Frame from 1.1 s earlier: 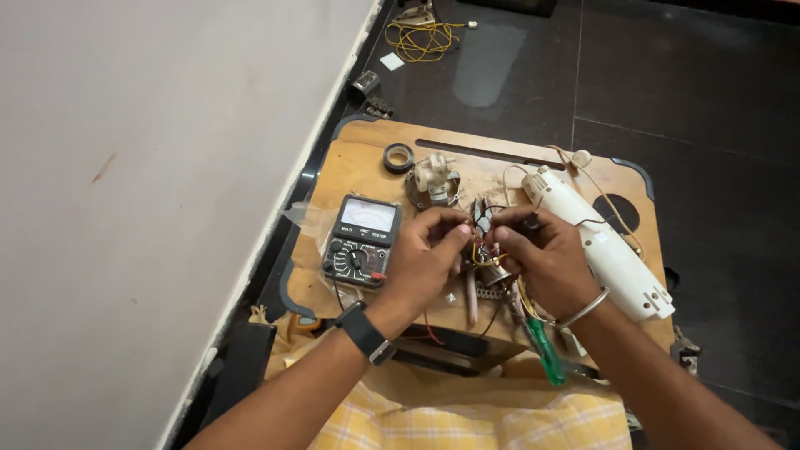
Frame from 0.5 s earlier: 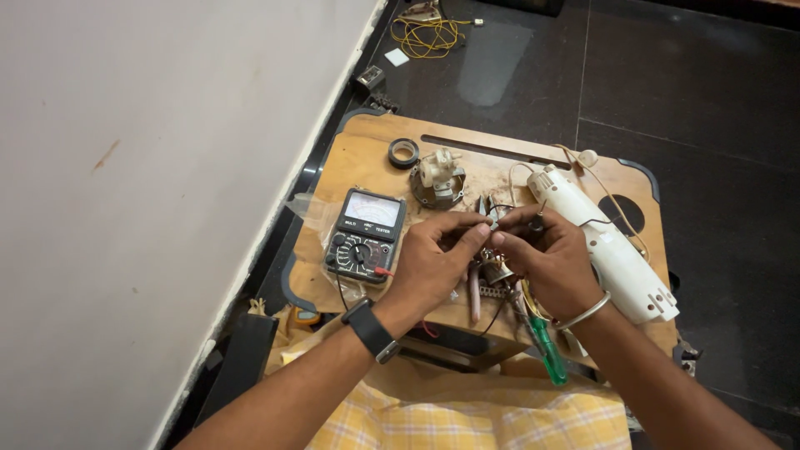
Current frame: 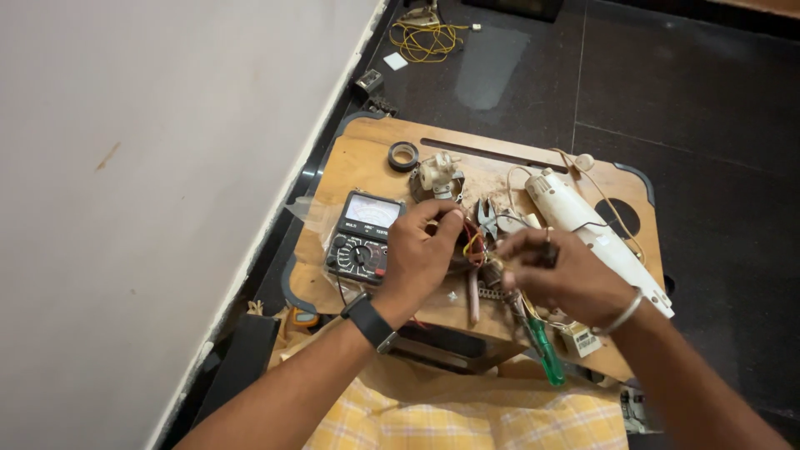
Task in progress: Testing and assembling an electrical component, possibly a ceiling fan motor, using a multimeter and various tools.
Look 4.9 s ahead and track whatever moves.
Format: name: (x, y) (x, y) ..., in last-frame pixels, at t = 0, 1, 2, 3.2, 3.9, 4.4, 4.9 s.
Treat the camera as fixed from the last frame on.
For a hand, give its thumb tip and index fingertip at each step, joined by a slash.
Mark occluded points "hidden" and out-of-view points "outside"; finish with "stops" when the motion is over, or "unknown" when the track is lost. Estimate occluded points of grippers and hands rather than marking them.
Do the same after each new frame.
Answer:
black multimeter probe with lead: (545, 255) (546, 257) (530, 268) (599, 267) hidden hidden (539, 270)
red multimeter probe with lead: (419, 323) (439, 337) (435, 339) (431, 326) (430, 327) (430, 329) (443, 328)
yellow motor lead wire: (472, 244) (485, 239) (475, 242) (461, 223) (501, 254) (513, 258) (508, 243)
left hand: (459, 214)/(462, 210) (479, 233)/(482, 231) (480, 227)/(482, 230) (459, 212)/(463, 219) (494, 243)/(502, 244) (495, 248)/(500, 253) (486, 234)/(491, 241)
right hand: (508, 270)/(505, 259) (547, 229)/(536, 231) (520, 234)/(503, 250) (558, 272)/(561, 267) (523, 248)/(519, 239) (539, 236)/(537, 241) (529, 235)/(523, 244)

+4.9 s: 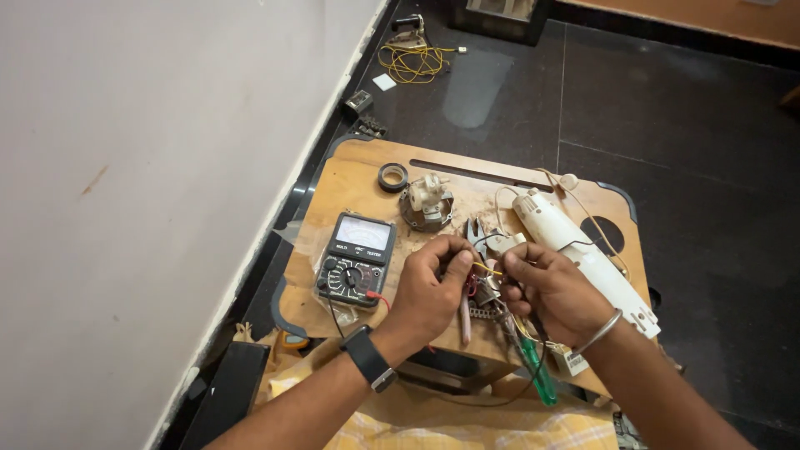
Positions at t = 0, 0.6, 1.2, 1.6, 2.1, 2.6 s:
black multimeter probe with lead: (522, 288) (522, 279) (568, 268) (563, 257) (549, 259) (537, 266)
red multimeter probe with lead: (430, 347) (387, 306) (418, 305) (423, 345) (416, 338) (412, 337)
yellow motor lead wire: (488, 267) (497, 282) (441, 268) (440, 310) stops
left hand: (470, 254)/(475, 260) (479, 265)/(481, 268) (420, 229)/(431, 233) (441, 239)/(450, 245) (440, 235)/(442, 242) (455, 241)/(461, 248)
right hand: (512, 253)/(507, 262) (520, 239)/(512, 253) (586, 217)/(580, 234) (588, 208)/(559, 214) (538, 231)/(531, 243) (523, 233)/(519, 245)

